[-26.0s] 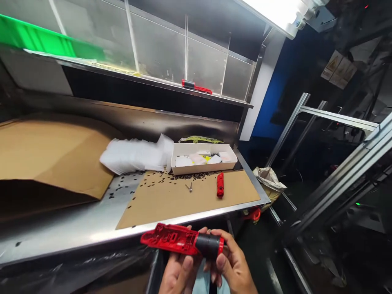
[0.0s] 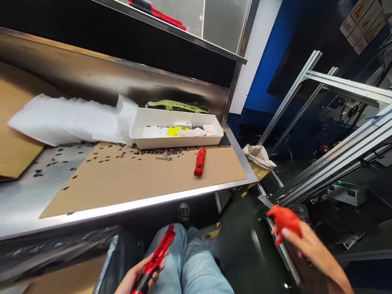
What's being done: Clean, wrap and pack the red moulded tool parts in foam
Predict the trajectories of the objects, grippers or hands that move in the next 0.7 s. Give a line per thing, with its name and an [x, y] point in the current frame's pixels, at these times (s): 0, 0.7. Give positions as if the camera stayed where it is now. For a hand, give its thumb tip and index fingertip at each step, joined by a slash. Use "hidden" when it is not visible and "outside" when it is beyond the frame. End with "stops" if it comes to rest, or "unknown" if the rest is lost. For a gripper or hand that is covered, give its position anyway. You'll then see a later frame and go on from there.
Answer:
orange air blow gun: [284, 221] [214, 266]
right hand: [282, 231]/[273, 222] [222, 260]/[223, 254]

